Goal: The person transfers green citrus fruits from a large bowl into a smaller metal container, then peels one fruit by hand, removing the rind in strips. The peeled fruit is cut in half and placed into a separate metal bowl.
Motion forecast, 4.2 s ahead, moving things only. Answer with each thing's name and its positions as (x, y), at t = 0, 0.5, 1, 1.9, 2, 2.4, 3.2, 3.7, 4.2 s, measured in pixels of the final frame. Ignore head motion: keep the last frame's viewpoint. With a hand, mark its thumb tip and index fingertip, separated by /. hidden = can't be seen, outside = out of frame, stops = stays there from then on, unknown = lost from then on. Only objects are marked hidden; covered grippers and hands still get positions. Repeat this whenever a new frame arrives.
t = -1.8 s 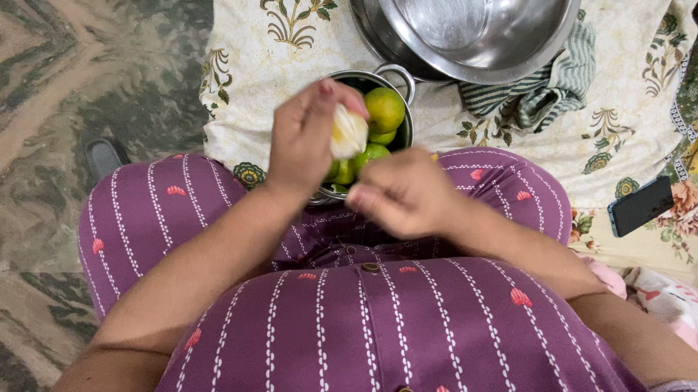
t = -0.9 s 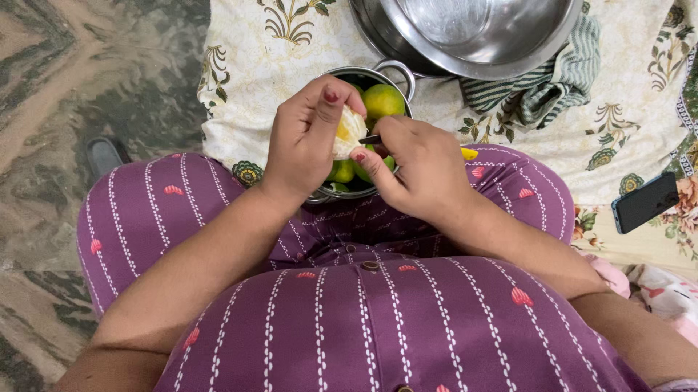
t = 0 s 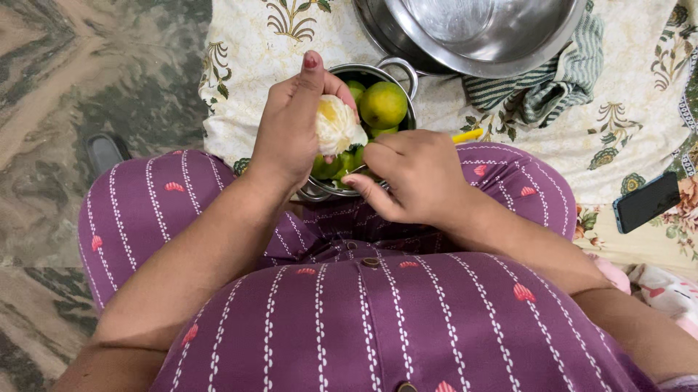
yellow-handled knife: (417, 151) (413, 142) (400, 107) (377, 104) (368, 120) (359, 127) (343, 153) (370, 109) (435, 75)
peeled citrus fruit (cut to a half): (337, 125) (331, 119) (331, 100) (311, 104) (312, 105) (313, 107) (313, 109) (352, 87) (348, 92)
left hand: (304, 56)/(347, 109) (295, 53)/(345, 97) (291, 56)/(343, 63) (233, 57)/(324, 79) (226, 63)/(322, 76) (225, 77)/(318, 77) (230, 78)/(320, 84) (358, 96)/(347, 76) (362, 103)/(349, 68)
right hand: (349, 183)/(385, 174) (375, 164)/(364, 141) (409, 126)/(385, 96) (388, 128)/(378, 103) (372, 133)/(365, 108) (365, 140)/(359, 145) (338, 161)/(351, 169) (374, 123)/(379, 112) (394, 111)/(403, 68)

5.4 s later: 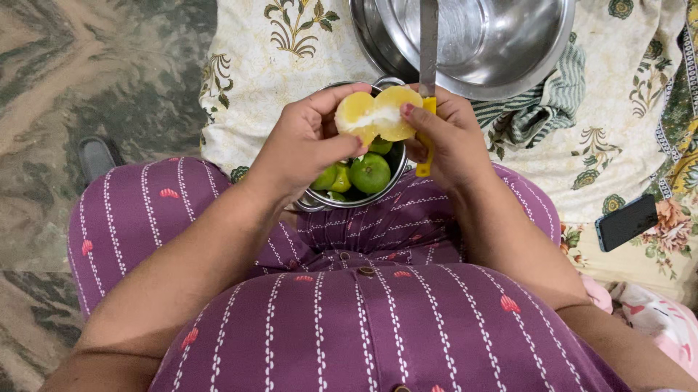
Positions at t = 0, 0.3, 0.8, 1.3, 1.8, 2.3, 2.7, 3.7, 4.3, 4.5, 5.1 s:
yellow-handled knife: (428, 87) (426, 91) (422, 95) (475, 101) (488, 70) (423, 97) (409, 115) (397, 121) (411, 142) (405, 142) (425, 141)
peeled citrus fruit (cut to a half): (358, 118) (354, 116) (354, 123) (346, 121) (338, 116) (342, 116) (363, 120) (366, 124) (371, 131) (366, 123) (348, 110)
peeled citrus half: (398, 112) (401, 113) (408, 117) (463, 61) (474, 18) stops
left hand: (362, 141)/(373, 90) (343, 129)/(368, 91) (343, 138)/(371, 101) (323, 90)/(369, 99) (325, 88)/(358, 92) (350, 119)/(340, 89) (363, 133)/(367, 84) (363, 135)/(363, 103) (364, 140)/(369, 112) (358, 123)/(366, 99) (348, 114)/(353, 85)
right hand: (408, 108)/(398, 97) (417, 105)/(398, 104) (423, 104)/(398, 121) (480, 56)/(464, 56) (496, 72)/(500, 43) (423, 105)/(418, 91) (374, 129)/(385, 96) (372, 132)/(371, 108) (389, 127)/(377, 110) (383, 117)/(371, 103) (384, 128)/(390, 125)

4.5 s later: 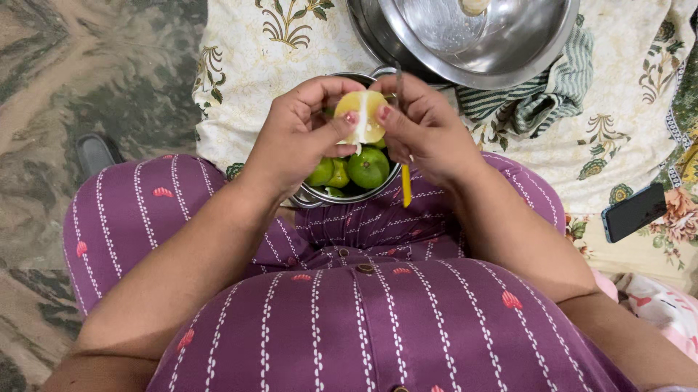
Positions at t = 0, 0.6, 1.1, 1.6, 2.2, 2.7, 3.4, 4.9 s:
yellow-handled knife: (402, 136) (423, 135) (418, 136) (430, 130) (436, 137) (398, 125) (442, 151) (436, 125)
peeled citrus fruit (cut to a half): (362, 117) (343, 104) (337, 99) (344, 102) (354, 104) (357, 104) (370, 104) (351, 101)
left hand: (355, 117)/(362, 92) (344, 108)/(349, 78) (340, 101)/(343, 71) (344, 112)/(346, 69) (349, 123)/(355, 72) (352, 122)/(358, 73) (360, 124)/(366, 71) (346, 108)/(351, 72)
right hand: (380, 110)/(368, 96) (381, 122)/(387, 119) (366, 149)/(371, 140) (380, 120)/(393, 119) (387, 128)/(393, 123) (377, 120)/(388, 133) (387, 120)/(400, 123) (394, 108)/(402, 111)

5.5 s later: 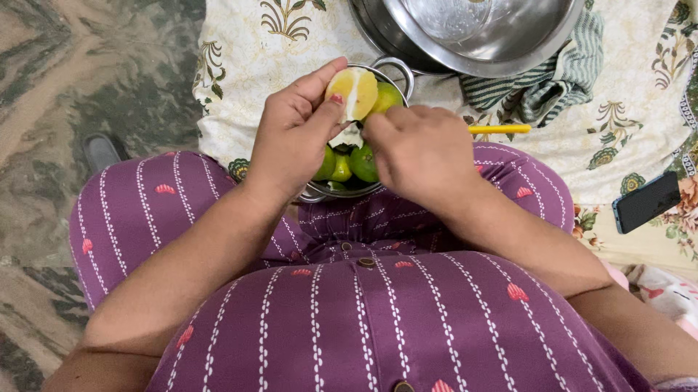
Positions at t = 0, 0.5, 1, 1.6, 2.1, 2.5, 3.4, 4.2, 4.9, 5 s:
yellow-handled knife: (438, 128) (445, 125) (484, 34) (441, 77) (415, 125) (426, 130) (399, 158) (403, 153) (422, 142) (425, 140)
peeled citrus fruit (cut to a half): (351, 94) (337, 87) (465, 18) (486, 11) stops
green citrus fruit: (324, 163) (324, 163) (324, 163) (333, 148) (334, 135) (335, 147) (347, 155) (339, 145) (335, 126) (334, 123)
left hand: (342, 99)/(348, 62) (326, 94)/(335, 63) (338, 98)/(340, 63) (341, 171)/(329, 125) (317, 80)/(351, 118) (318, 89)/(350, 139) (322, 113)/(352, 136) (296, 99)/(343, 123) (300, 91)/(324, 96) (300, 89)/(322, 94)
right hand: (378, 146)/(378, 137) (383, 130)/(364, 110) (429, 50)/outside (436, 76)/(429, 71) (360, 146)/(394, 133) (345, 169)/(401, 140) (344, 182)/(377, 166) (337, 177)/(374, 162) (344, 156)/(384, 163) (345, 155)/(385, 164)

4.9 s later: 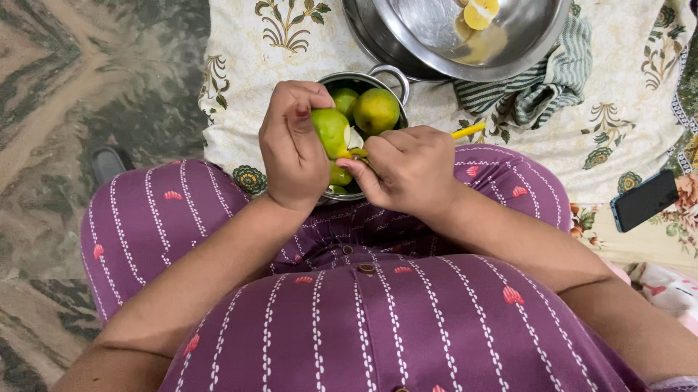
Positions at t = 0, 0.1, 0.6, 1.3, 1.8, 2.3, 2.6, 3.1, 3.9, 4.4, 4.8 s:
yellow-handled knife: (419, 145) (422, 143) (407, 171) (414, 116) (408, 107) (415, 107) (411, 109) (395, 121) (417, 134) (415, 141) (417, 148)
green citrus fruit: (329, 132) (329, 129) (286, 88) (325, 99) hidden hidden hidden (249, 118) (351, 135) (355, 138) (362, 144)
left hand: (297, 101)/(322, 104) (297, 98)/(320, 102) (223, 37)/(281, 65) (308, 83)/(332, 67) (261, 160)/(249, 152) (276, 158)/(268, 155) (279, 165)/(272, 156) (281, 132)/(259, 125) (327, 89)/(355, 113) (331, 88)/(362, 125) (333, 94)/(363, 129)
right hand: (344, 161)/(383, 166) (344, 160)/(384, 167) (317, 220)/(359, 213) (392, 115)/(388, 107) (394, 103)/(395, 104) (398, 111)/(397, 108) (393, 119)/(394, 115) (396, 130)/(380, 115) (358, 162)/(394, 145) (355, 173)/(402, 159) (351, 181)/(393, 171)

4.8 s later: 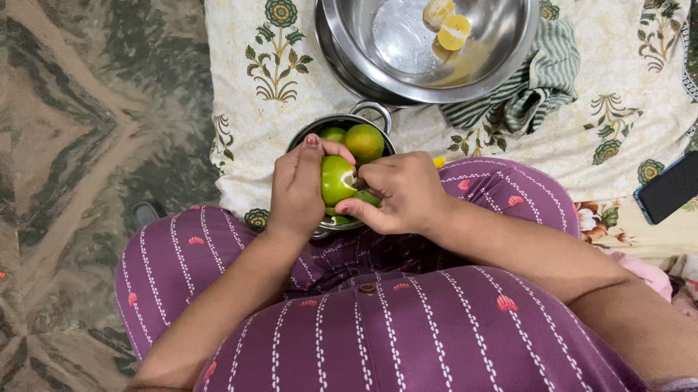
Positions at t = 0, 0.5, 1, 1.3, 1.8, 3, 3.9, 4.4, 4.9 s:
yellow-handled knife: (398, 172) (408, 163) (395, 165) (402, 166) (400, 203) (383, 169) (397, 172) (418, 153) (415, 147)
green citrus fruit: (337, 180) (337, 171) (331, 181) (323, 172) (275, 130) (315, 182) (320, 178) (283, 127) (305, 160)
strip of green citrus rind: hidden (356, 182) (348, 187) (349, 185) (325, 251) hidden hidden hidden hidden
left hand: (311, 138)/(346, 162) (319, 140)/(348, 152) (292, 135)/(344, 167) (275, 142)/(328, 150) (242, 113)/(273, 113) (279, 135)/(324, 159) (275, 132)/(322, 158) (249, 101)/(281, 99) (281, 134)/(303, 121)
right hand: (340, 211)/(380, 195) (345, 200)/(383, 192) (340, 216)/(378, 193) (337, 200)/(381, 194) (326, 246)/(371, 229) (325, 216)/(365, 187) (331, 206)/(367, 201) (334, 195)/(362, 174) (339, 174)/(377, 156)

